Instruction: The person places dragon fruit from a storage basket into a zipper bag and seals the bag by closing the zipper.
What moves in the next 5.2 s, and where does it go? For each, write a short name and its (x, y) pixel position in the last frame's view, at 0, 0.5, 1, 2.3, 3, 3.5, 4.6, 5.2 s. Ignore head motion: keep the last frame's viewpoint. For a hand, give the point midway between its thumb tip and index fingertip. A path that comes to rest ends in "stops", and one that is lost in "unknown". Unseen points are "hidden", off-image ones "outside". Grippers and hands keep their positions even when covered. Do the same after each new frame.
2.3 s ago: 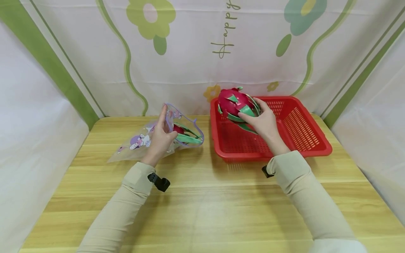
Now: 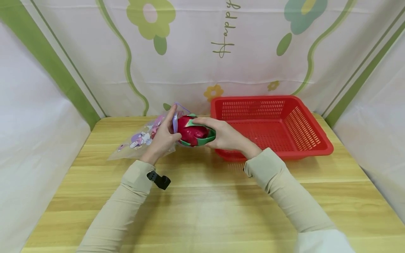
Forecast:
dragon fruit: (192, 131) (190, 132) (190, 133) (186, 130) (185, 130) (182, 128) (176, 129) (176, 130)
clear printed zipper bag: (154, 137) (154, 137) (153, 136) (155, 132) (155, 131) (157, 129) (169, 124) (170, 124)
left hand: (178, 119) (177, 119) (177, 118) (178, 115) (176, 115) (172, 110) (159, 100) (158, 99)
right hand: (197, 134) (198, 135) (197, 135) (194, 129) (194, 129) (193, 124) (191, 119) (196, 118)

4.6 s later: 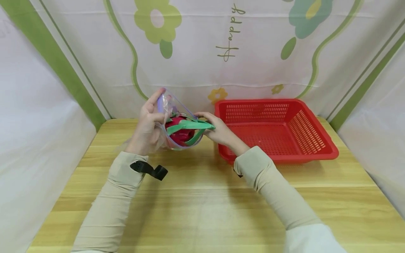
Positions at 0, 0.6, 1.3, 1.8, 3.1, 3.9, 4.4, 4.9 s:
dragon fruit: (181, 131) (180, 132) (167, 133) (165, 134) (166, 130) (169, 133) (171, 134) (172, 136)
dragon fruit: hidden hidden (195, 134) (193, 134) (196, 134) (200, 137) (201, 139) (203, 141)
clear printed zipper bag: (174, 126) (175, 126) (180, 125) (178, 126) (180, 124) (184, 126) (186, 128) (188, 129)
left hand: (164, 102) (164, 101) (148, 92) (143, 93) (136, 100) (139, 98) (145, 97) (153, 97)
right hand: (195, 121) (201, 120) (220, 101) (218, 98) (218, 97) (223, 99) (222, 93) (190, 86)

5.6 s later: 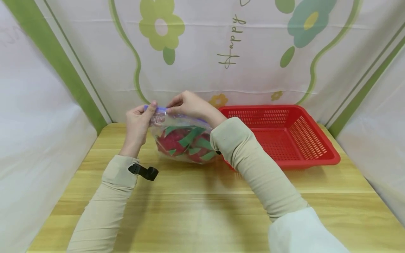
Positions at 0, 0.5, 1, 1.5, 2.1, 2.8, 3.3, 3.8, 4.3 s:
left hand: (156, 105) (153, 105) (155, 104) (150, 103) (155, 103) (150, 105) (155, 109) (167, 110) (163, 106)
right hand: (165, 111) (163, 110) (153, 110) (158, 113) (166, 113) (165, 115) (183, 112) stops

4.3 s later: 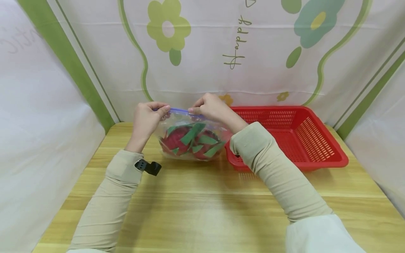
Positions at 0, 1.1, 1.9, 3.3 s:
left hand: (169, 106) (163, 107) (163, 107) (156, 108)
right hand: (188, 112) (201, 108) (213, 108) (226, 112)

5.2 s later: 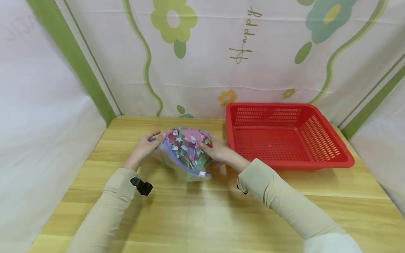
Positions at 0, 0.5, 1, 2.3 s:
dragon fruit: (177, 145) (176, 142) (177, 142) (155, 136)
dragon fruit: (198, 144) (200, 139) (201, 138) (180, 131)
clear printed zipper bag: (187, 152) (189, 147) (192, 149) (171, 144)
left hand: (161, 133) (165, 137) (167, 138) (146, 135)
right hand: (203, 140) (204, 138) (207, 143) (186, 139)

